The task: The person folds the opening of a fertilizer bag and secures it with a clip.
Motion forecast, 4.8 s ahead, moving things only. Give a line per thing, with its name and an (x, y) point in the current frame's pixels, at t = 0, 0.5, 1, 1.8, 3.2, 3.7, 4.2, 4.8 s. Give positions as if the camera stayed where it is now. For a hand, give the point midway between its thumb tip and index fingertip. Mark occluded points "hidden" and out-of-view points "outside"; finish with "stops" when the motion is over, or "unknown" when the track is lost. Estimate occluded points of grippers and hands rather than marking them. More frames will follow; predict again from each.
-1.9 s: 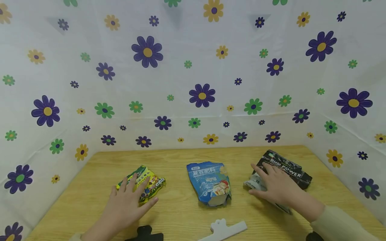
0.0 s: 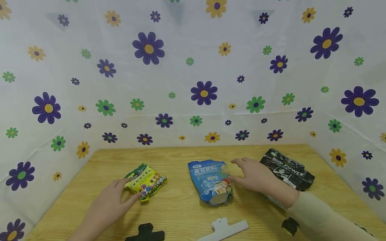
left hand: (134, 182) (129, 181) (126, 182) (119, 184) (115, 183) (116, 183) (119, 183) (123, 183)
right hand: (221, 167) (215, 167) (208, 168) (196, 167) (173, 164) (170, 163) (166, 166) (163, 169)

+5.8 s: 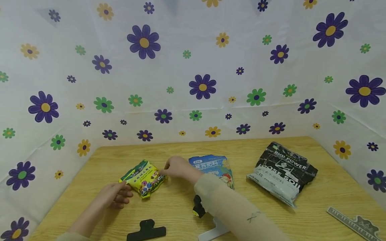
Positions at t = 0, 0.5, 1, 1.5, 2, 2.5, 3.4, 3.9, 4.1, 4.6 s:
left hand: (127, 180) (126, 179) (128, 179) (129, 180) (129, 179) (131, 180) (131, 177) (131, 175) stops

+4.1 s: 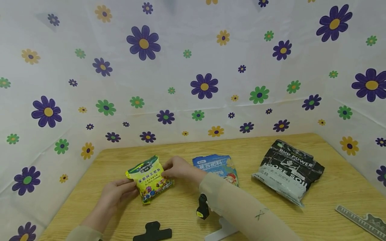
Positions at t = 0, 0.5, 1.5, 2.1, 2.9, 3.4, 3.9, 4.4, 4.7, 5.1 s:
left hand: (134, 177) (135, 175) (133, 173) (132, 171) stops

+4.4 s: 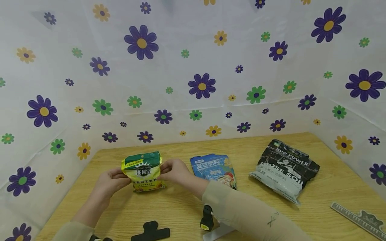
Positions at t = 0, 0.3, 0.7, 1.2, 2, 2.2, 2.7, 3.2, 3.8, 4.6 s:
left hand: (129, 171) (128, 170) (128, 170) (127, 168) (125, 163) stops
right hand: (154, 171) (154, 171) (155, 169) (154, 168) (153, 162) (153, 160) (154, 158) stops

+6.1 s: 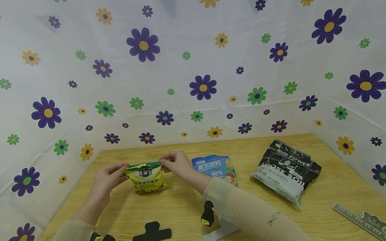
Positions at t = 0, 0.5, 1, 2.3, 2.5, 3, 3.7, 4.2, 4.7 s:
right hand: (156, 158) (155, 161) (156, 163) (156, 166) (156, 167) (157, 167) (160, 166) (161, 172) (159, 177)

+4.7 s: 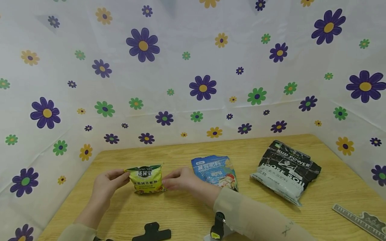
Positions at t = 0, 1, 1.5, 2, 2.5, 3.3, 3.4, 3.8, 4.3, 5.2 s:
right hand: (158, 177) (159, 187) (158, 193) (155, 199) (153, 204) (150, 211) (149, 212) (148, 214) (148, 217) (150, 218)

